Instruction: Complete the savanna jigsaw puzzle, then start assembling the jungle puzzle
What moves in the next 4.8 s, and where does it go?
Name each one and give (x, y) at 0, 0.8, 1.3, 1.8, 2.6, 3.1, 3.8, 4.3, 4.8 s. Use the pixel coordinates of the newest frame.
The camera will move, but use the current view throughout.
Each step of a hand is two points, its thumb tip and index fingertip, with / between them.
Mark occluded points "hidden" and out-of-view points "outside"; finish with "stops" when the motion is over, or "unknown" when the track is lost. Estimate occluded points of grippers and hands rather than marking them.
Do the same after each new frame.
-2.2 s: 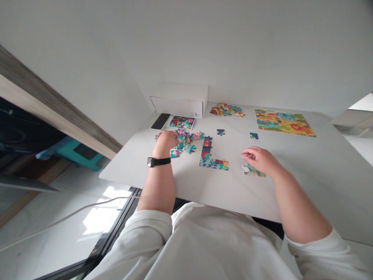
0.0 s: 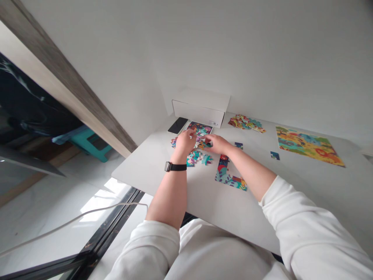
teal, purple and white puzzle piece: hidden hidden hidden hidden hidden hidden (198, 140) (200, 141) (223, 138)
teal puzzle piece with yellow back: (193, 136) (197, 138) (216, 136) (217, 138) (220, 143) (217, 141) hidden hidden hidden
left hand: (195, 135)/(195, 134) (194, 137)/(195, 133) (195, 132)/(200, 128) (195, 128)/(204, 128) (204, 144)/(206, 136) (195, 135)/(194, 129) (183, 140)/(185, 133) (195, 148)/(193, 143) (213, 142)/(209, 146)
right hand: (204, 149)/(199, 140) (206, 148)/(204, 137) (216, 129)/(215, 133) (217, 140)/(216, 135) (217, 141)/(219, 137) (219, 142)/(216, 137) (209, 142)/(205, 139) (200, 148)/(200, 142) (219, 140)/(219, 136)

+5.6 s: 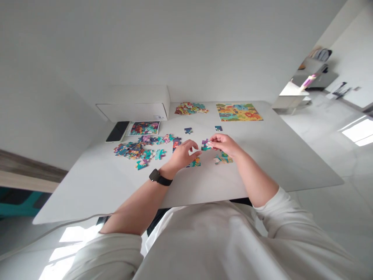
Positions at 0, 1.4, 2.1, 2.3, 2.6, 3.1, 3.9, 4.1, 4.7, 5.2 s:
teal, purple and white puzzle piece: (206, 145) (211, 161) stops
left hand: (200, 152)/(199, 151) (209, 167)/(212, 161) (209, 166)/(213, 161) (209, 166)/(214, 162) (209, 165)/(213, 162) (209, 165)/(214, 162) (140, 141)/(144, 137) (143, 151)/(145, 146) (148, 154)/(148, 149) (144, 142)/(149, 139)
right hand: (207, 145)/(209, 143) (220, 146)/(219, 149) (219, 148)/(219, 149) (219, 148)/(219, 149) (219, 148)/(220, 149) (220, 148)/(221, 150) (217, 145)/(215, 142) (216, 146)/(214, 143) (209, 146)/(207, 144) (177, 141)/(173, 137)

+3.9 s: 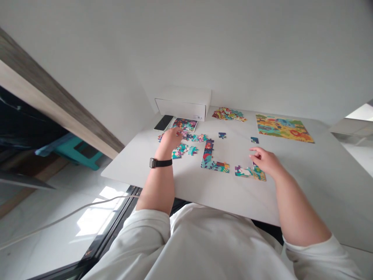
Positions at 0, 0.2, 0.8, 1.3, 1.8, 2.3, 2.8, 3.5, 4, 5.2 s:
left hand: (180, 135)/(184, 132) (179, 144)/(181, 140) (183, 147)/(184, 143) (182, 136)/(186, 134) (172, 135)/(172, 129) (182, 139)/(184, 135) (172, 142)/(173, 134) (167, 139)/(168, 132) (166, 140)/(167, 133) (169, 130)/(171, 131)
right hand: (250, 156)/(248, 152) (249, 157)/(247, 153) (242, 155)/(239, 152) (210, 142)/(207, 138) (199, 141)/(196, 136) (187, 141)/(189, 135) (190, 142)/(188, 135) (187, 143)/(181, 135) (189, 140)/(182, 136) (186, 130)/(187, 135)

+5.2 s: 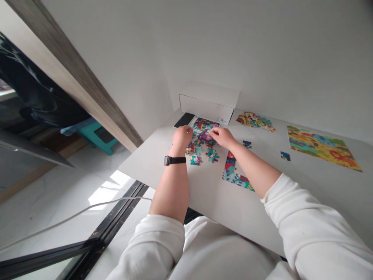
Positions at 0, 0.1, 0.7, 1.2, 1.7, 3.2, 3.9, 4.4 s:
purple and pink puzzle piece: (209, 135) (211, 135) (229, 142) (266, 161) (289, 159) (288, 176) (284, 173) (283, 174)
left hand: (190, 130)/(192, 131) (196, 128)/(196, 131) (224, 141)/(224, 140) (259, 163)/(259, 154) (252, 145)/(242, 157) (287, 218)/(291, 207) (283, 201)/(287, 192) (284, 202)/(287, 193)
right hand: (209, 133)/(209, 138) (210, 133)/(211, 137) (231, 137)/(232, 143) (272, 159)/(269, 160) (299, 159)/(292, 157) (286, 172)/(282, 168) (284, 174)/(280, 168) (284, 176)/(281, 169)

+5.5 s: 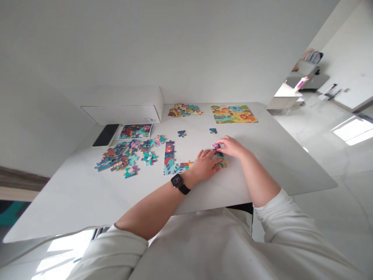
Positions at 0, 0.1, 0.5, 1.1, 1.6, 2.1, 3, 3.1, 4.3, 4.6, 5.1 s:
blue and yellow puzzle piece: hidden hidden hidden hidden hidden hidden hidden hidden hidden (125, 151) (146, 128)
left hand: (220, 167)/(221, 160) (220, 168)/(221, 160) (220, 168)/(222, 160) (217, 160)/(219, 153) (203, 139)/(204, 148) (133, 153)/(136, 150) (130, 164)/(131, 158) (131, 164)/(131, 157) (132, 159)/(126, 151) (127, 153)/(125, 150) (141, 132)/(136, 127)
right hand: (218, 151)/(215, 145) (218, 149)/(215, 144) (218, 148)/(216, 146) (219, 143)/(219, 145) (214, 143)/(216, 147) (213, 145)/(214, 148) (212, 145)/(213, 149) (212, 146)/(213, 149) (211, 147)/(212, 150) (211, 146)/(212, 150) (218, 132)/(216, 134)

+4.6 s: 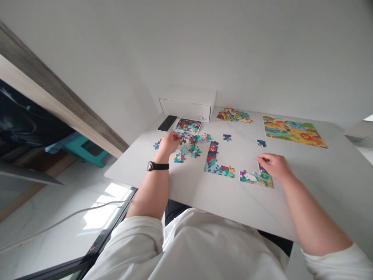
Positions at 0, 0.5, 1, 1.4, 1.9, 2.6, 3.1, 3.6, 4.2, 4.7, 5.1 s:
blue and yellow puzzle piece: (178, 138) (204, 125) (249, 122) (249, 129) (246, 129) (242, 130) (243, 138) (241, 140) (240, 140) (237, 140) (236, 140)
left hand: (179, 141)/(178, 138) (200, 127)/(198, 122) (242, 123)/(245, 115) (237, 118)/(239, 116) (240, 128)/(239, 126) (236, 128)/(234, 127) (225, 138)/(227, 133) (225, 140)/(229, 135) (226, 140)/(230, 135) (228, 140)/(232, 137) (228, 140)/(232, 138)
right hand: (257, 158)/(257, 162) (273, 145)/(268, 147) (271, 116)/(268, 115) (249, 130)/(252, 129) (247, 131)/(248, 128) (244, 136)/(240, 129) (245, 143)/(242, 138) (245, 143)/(242, 138) (244, 144)/(241, 139) (241, 143)/(237, 142) (241, 144)/(236, 142)

